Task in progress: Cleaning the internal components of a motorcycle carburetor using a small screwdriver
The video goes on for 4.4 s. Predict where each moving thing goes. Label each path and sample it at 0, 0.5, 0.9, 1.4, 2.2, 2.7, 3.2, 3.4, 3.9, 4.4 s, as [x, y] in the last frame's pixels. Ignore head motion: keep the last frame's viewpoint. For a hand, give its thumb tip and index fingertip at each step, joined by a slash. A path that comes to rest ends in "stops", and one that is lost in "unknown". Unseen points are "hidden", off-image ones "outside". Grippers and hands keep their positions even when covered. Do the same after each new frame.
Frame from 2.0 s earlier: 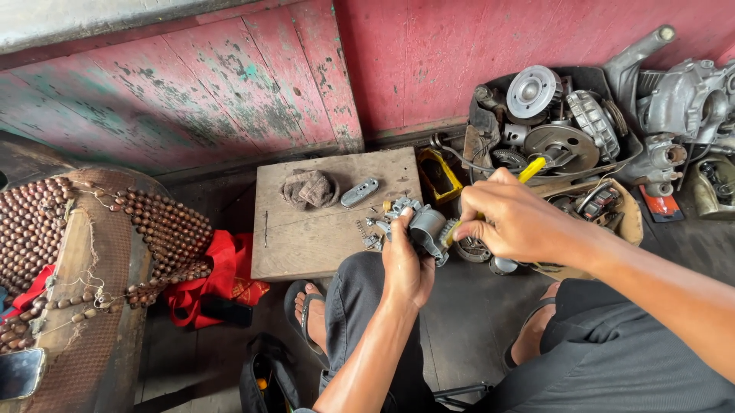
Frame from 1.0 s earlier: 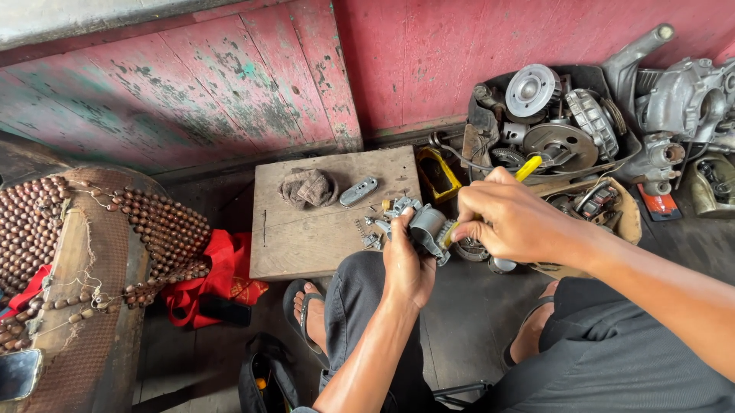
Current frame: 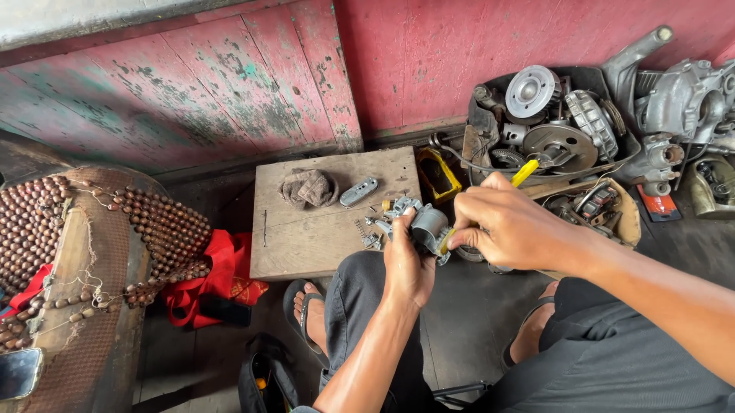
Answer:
yellow toothbrush: [521, 174] [524, 175] [523, 175] [532, 167] [534, 169] [519, 178] [541, 161] [524, 178] [544, 165] [530, 180]
left hand: [410, 207]/[425, 215] [411, 205]/[424, 213] [409, 206]/[422, 212] [410, 211]/[417, 211] [409, 210]/[412, 206] stops
right hand: [444, 241]/[466, 233] [445, 244]/[467, 235] [443, 248]/[465, 238] [450, 232]/[468, 227] [450, 232]/[469, 227] [443, 248]/[464, 238] [455, 220]/[473, 214] [445, 249]/[466, 239] [456, 227]/[476, 221] [445, 251]/[469, 240]

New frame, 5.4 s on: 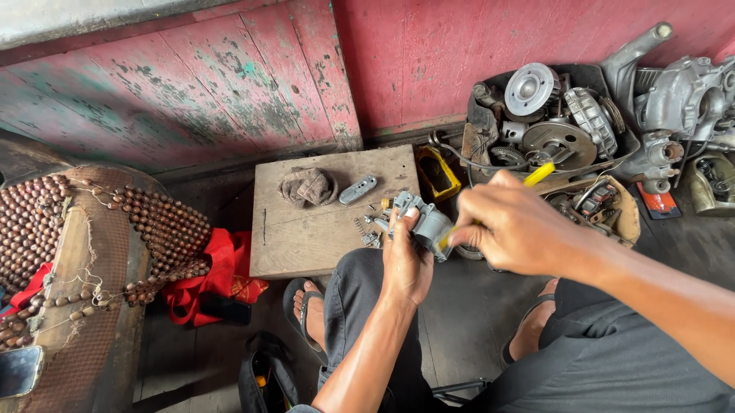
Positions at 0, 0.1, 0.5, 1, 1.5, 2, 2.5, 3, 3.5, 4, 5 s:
yellow toothbrush: [536, 176] [529, 182] [535, 175] [545, 170] [533, 182] [546, 174] [537, 184] [547, 181] [536, 187] [547, 184] [550, 186]
left hand: [410, 215]/[409, 201] [412, 216]/[411, 202] [413, 214]/[408, 201] [412, 214]/[411, 199] [410, 215]/[411, 201] [411, 215]/[412, 201] [410, 216]/[411, 203] [414, 217]/[415, 206] [410, 217]/[411, 204] [412, 217]/[413, 205] [380, 205]/[403, 193]
right hand: [445, 242]/[471, 233] [439, 252]/[469, 243] [443, 241]/[469, 231] [450, 222]/[473, 221] [440, 246]/[468, 238] [447, 225]/[473, 222] [441, 240]/[467, 234] [444, 227]/[471, 223] [438, 242]/[466, 234] [443, 227]/[472, 223] [444, 230]/[473, 224]

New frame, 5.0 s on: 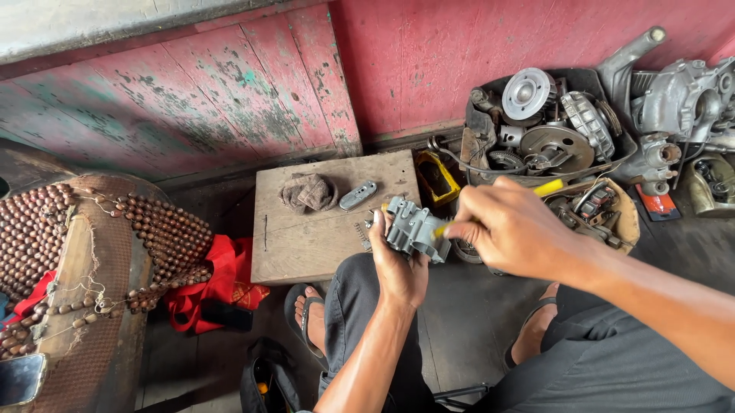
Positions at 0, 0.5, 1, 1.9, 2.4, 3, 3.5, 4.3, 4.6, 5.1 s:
left hand: [378, 210]/[401, 198] [387, 216]/[405, 205] [390, 218]/[401, 205] [391, 220]/[402, 206] [389, 221]/[401, 205] [389, 221]/[401, 206] [395, 222]/[407, 207] stops
right hand: [441, 234]/[469, 228] [435, 245]/[465, 239] [436, 248]/[466, 240] [442, 240]/[471, 232] [437, 256]/[467, 249] [436, 253]/[469, 247] [445, 234]/[476, 227] [440, 258]/[470, 247] [443, 249]/[472, 238] [437, 254]/[469, 244]

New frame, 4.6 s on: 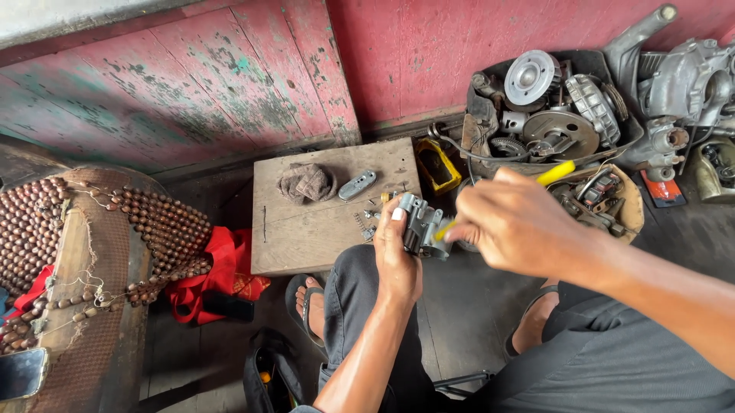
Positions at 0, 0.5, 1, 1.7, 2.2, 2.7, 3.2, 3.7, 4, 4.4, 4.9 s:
yellow toothbrush: [552, 174] [545, 175] [554, 170] [557, 166] [535, 184] [548, 168] [555, 168] [541, 179] [550, 172] [543, 179] [546, 174]
right hand: [442, 242]/[473, 230] [436, 247]/[469, 236] [445, 238]/[474, 223] [448, 229]/[476, 220] [438, 262]/[468, 250] [444, 240]/[472, 227] [447, 234]/[476, 225] [439, 256]/[469, 246] [443, 247]/[472, 236] [443, 258]/[470, 249] [445, 250]/[474, 240]

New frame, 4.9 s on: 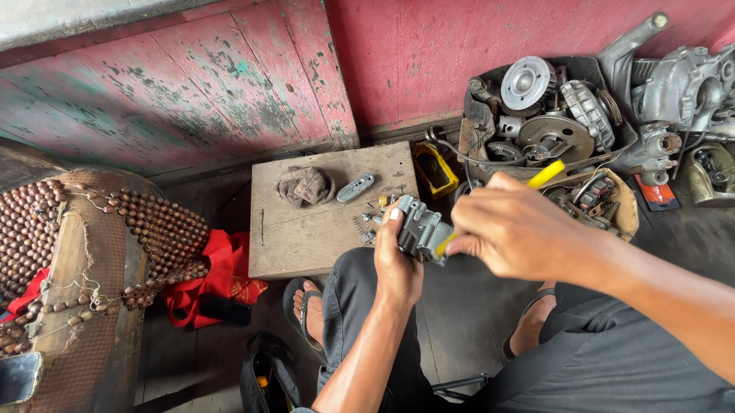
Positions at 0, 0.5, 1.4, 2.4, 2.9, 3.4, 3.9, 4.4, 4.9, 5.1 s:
yellow toothbrush: [543, 176] [557, 168] [542, 186] [558, 175] [540, 190] [556, 174] [549, 180] [539, 183] [555, 168] [536, 188]
right hand: [444, 250]/[472, 241] [451, 233]/[474, 223] [441, 259]/[467, 250] [449, 237]/[474, 228] [441, 258]/[469, 252] [450, 232]/[476, 227] [442, 247]/[469, 237] [438, 254]/[466, 247] [449, 230]/[476, 225] [437, 263]/[462, 256]

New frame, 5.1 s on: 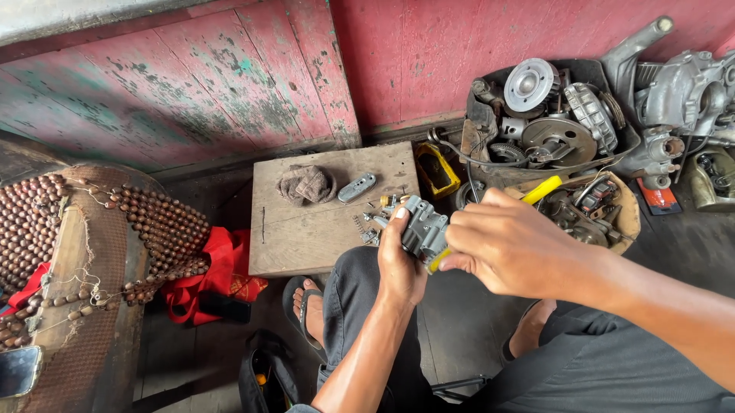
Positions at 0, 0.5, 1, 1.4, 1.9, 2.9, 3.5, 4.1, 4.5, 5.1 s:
yellow toothbrush: [539, 190] [559, 171] [546, 181] [540, 188] [556, 174] [543, 186] [556, 173] [562, 159] [551, 165] [543, 167]
left hand: [403, 213]/[417, 202] [402, 212]/[417, 204] [396, 209]/[417, 207] [396, 211]/[415, 205] [403, 213]/[415, 201] [405, 214]/[419, 205] [405, 212]/[418, 202] [404, 211]/[417, 203] [405, 211]/[419, 202] [412, 213]/[434, 203]
right hand: [439, 264]/[464, 257] [450, 231]/[475, 228] [440, 249]/[467, 242] [438, 259]/[468, 253] [445, 239]/[474, 230] [437, 257]/[466, 250] [446, 233]/[473, 229] [456, 219]/[483, 215] [448, 224]/[475, 227] [444, 231]/[468, 233]

